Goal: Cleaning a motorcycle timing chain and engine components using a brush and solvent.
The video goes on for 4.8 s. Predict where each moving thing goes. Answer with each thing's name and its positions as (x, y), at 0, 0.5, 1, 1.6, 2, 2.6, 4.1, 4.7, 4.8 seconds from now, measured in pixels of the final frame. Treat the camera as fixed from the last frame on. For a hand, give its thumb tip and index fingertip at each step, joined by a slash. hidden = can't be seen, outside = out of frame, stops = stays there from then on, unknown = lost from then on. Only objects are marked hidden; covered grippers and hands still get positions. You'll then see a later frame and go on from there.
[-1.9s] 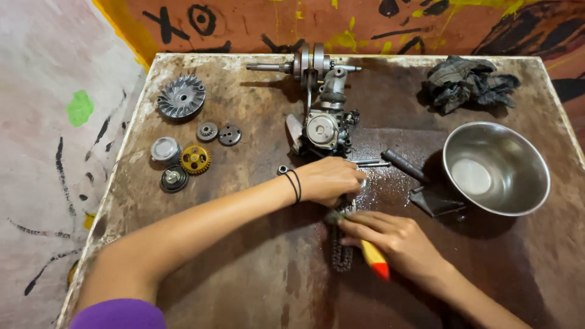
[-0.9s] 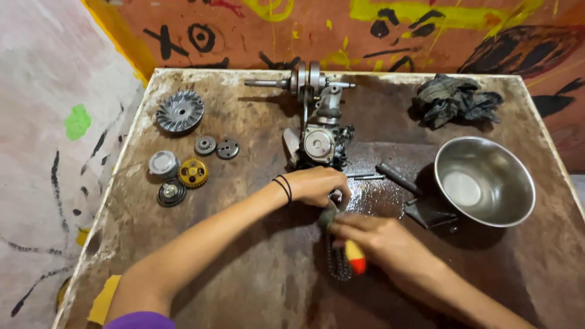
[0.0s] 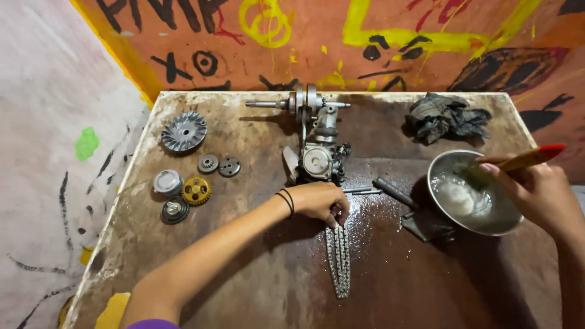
red-tipped yellow paintbrush: (512, 164) (348, 255) (341, 244) (343, 308) (342, 300) (344, 246) (355, 288) (352, 291) (355, 312)
metal timing chain: (338, 259) (341, 273) (341, 270) (338, 252) (336, 251) (339, 269) (339, 253) (341, 249) (342, 256)
right hand: (485, 172)/(483, 165) (346, 263)/(332, 244) (346, 265)/(327, 248) (338, 299)/(324, 286) (338, 300)/(327, 286) (340, 269)/(329, 254) (353, 293)/(328, 280) (348, 280)/(330, 264) (347, 276)/(331, 260)

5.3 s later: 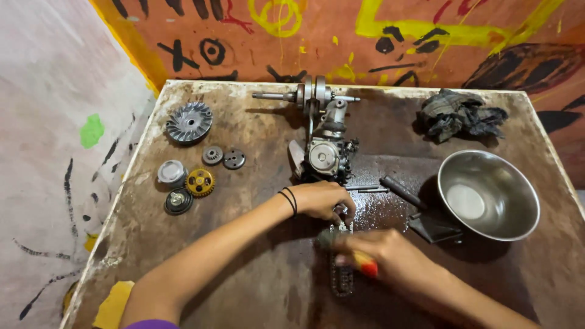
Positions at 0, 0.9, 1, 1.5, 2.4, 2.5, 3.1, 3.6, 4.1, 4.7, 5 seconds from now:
red-tipped yellow paintbrush: (353, 253) (344, 248) (343, 287) (344, 301) (356, 246) (347, 273) (344, 309) (341, 245) (337, 271) (344, 276) (345, 287)
metal timing chain: (342, 267) (341, 264) (340, 246) (343, 253) (343, 267) (341, 239) (341, 252) (341, 264) (343, 236) (341, 245) (343, 248)
right hand: (348, 272)/(328, 256) (342, 267)/(331, 251) (346, 292)/(333, 278) (344, 304)/(336, 290) (344, 269)/(334, 254) (344, 278)/(336, 262) (344, 303)/(331, 285) (345, 270)/(326, 257) (341, 277)/(329, 263) (339, 284)/(333, 272) (338, 294)/(332, 279)

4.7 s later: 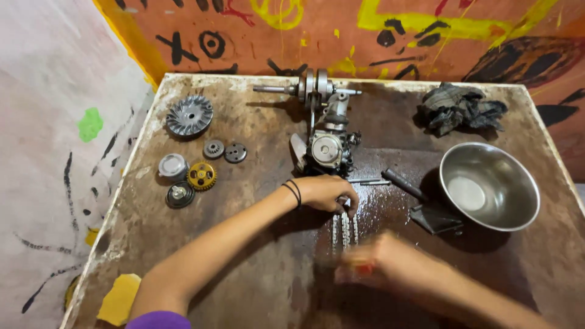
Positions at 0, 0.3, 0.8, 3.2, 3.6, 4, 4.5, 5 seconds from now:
red-tipped yellow paintbrush: (349, 264) (350, 275) (352, 289) hidden (463, 261) (463, 256) (414, 229) (427, 236)
metal timing chain: (345, 235) (346, 238) (346, 243) (347, 241) (345, 239) (349, 243) (375, 239) (380, 238)
left hand: (342, 213)/(352, 214) (341, 213)/(352, 213) (343, 215)/(352, 214) (346, 296)/(352, 276) (343, 300)/(345, 284) (355, 312)/(354, 292) (382, 249)/(383, 231) (383, 243)/(385, 218)
right hand: (344, 272)/(339, 260) (343, 282)/(336, 267) (350, 286)/(336, 270) unknown

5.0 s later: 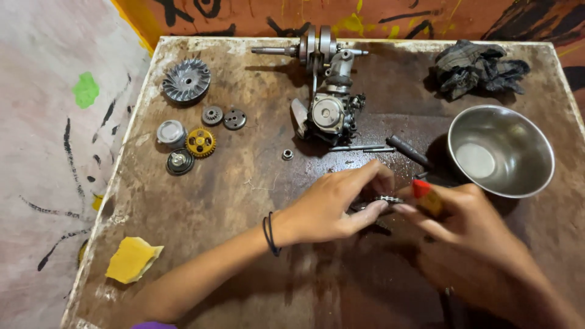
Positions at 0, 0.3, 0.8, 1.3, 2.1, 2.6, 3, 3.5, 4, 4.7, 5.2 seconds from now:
red-tipped yellow paintbrush: (431, 202) (572, 190) (513, 192) (416, 185) (390, 193) (385, 169) (364, 167) (367, 159) (367, 186) (385, 164) (394, 184)
metal timing chain: (382, 204) (424, 192) (402, 193) (363, 218) (349, 197) (348, 210) (352, 221) (354, 219) (353, 224) (355, 217) (353, 217)
left hand: (384, 208)/(387, 183) (376, 208)/(386, 178) (340, 191)/(340, 180) (339, 195)/(337, 187) (341, 245)/(349, 227) (347, 255)/(342, 245) (347, 265)/(344, 260) (346, 268)/(342, 267) (343, 270)/(341, 271) (352, 268)/(345, 272) (351, 270)/(343, 275)
right hand: (405, 216)/(402, 197) (485, 196)/(478, 179) (481, 210)/(473, 196) (403, 206)/(411, 210) (379, 205)/(375, 193) (380, 181)/(380, 169) (354, 180)/(355, 176) (358, 170)/(362, 166) (361, 189)/(360, 183) (379, 186)/(380, 174) (385, 194)/(381, 188)

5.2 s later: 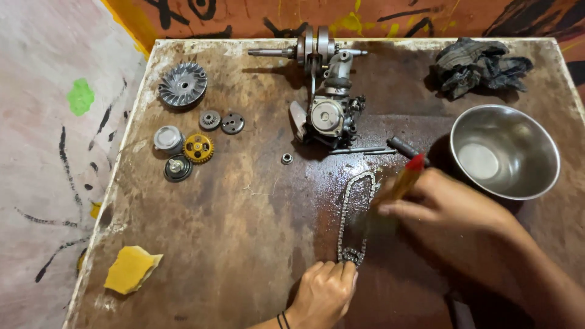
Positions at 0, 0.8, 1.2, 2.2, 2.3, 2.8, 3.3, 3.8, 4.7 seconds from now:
red-tipped yellow paintbrush: (397, 190) (354, 217) (356, 218) (382, 167) (388, 187) (376, 210) (395, 192) (402, 201) (440, 175)
metal timing chain: (355, 221) (349, 209) (351, 207) (354, 220) (353, 220) (354, 222) (353, 233) (352, 230) (356, 197)
left hand: (353, 275)/(345, 281) (353, 274)/(344, 278) (357, 277)/(346, 279) (355, 274)/(345, 279) (355, 274)/(344, 279) (356, 273)/(344, 278) (337, 284)/(337, 272) (354, 286)/(340, 257) (354, 225)/(344, 189)
right hand: (387, 201)/(383, 193) (347, 229)/(347, 222) (351, 223)/(348, 215) (374, 187)/(376, 179) (378, 197)/(376, 189) (376, 219)/(376, 212) (387, 202)/(377, 191) (392, 215)/(381, 204) (421, 190)/(411, 179)

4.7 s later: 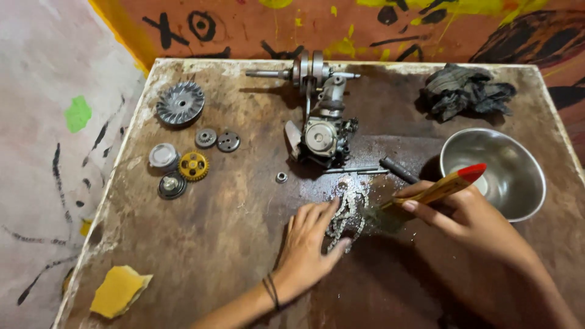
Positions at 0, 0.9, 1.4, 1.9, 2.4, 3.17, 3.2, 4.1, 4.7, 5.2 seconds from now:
red-tipped yellow paintbrush: (428, 195) (368, 182) (391, 170) (367, 167) (406, 165) (413, 173) (410, 174) (345, 184) (347, 191) (371, 179)
metal timing chain: (348, 216) (345, 233) (346, 242) (346, 257) (338, 257) (338, 220) (337, 219) (338, 233) (339, 238) (339, 232)
left hand: (346, 244)/(337, 208) (335, 272)/(332, 264) outside/(341, 319) outside (288, 289)/(295, 260) (357, 274)/(339, 232) (355, 272)/(337, 230) (347, 298)/(335, 261) stops
right hand: (410, 209)/(401, 198) (361, 198)/(361, 191) (383, 189)/(380, 180) (360, 178)/(359, 172) (391, 175)/(385, 165) (394, 183)/(387, 174) (393, 184)/(385, 175) (342, 202)/(341, 196) (342, 211)/(341, 204) (365, 188)/(363, 182)

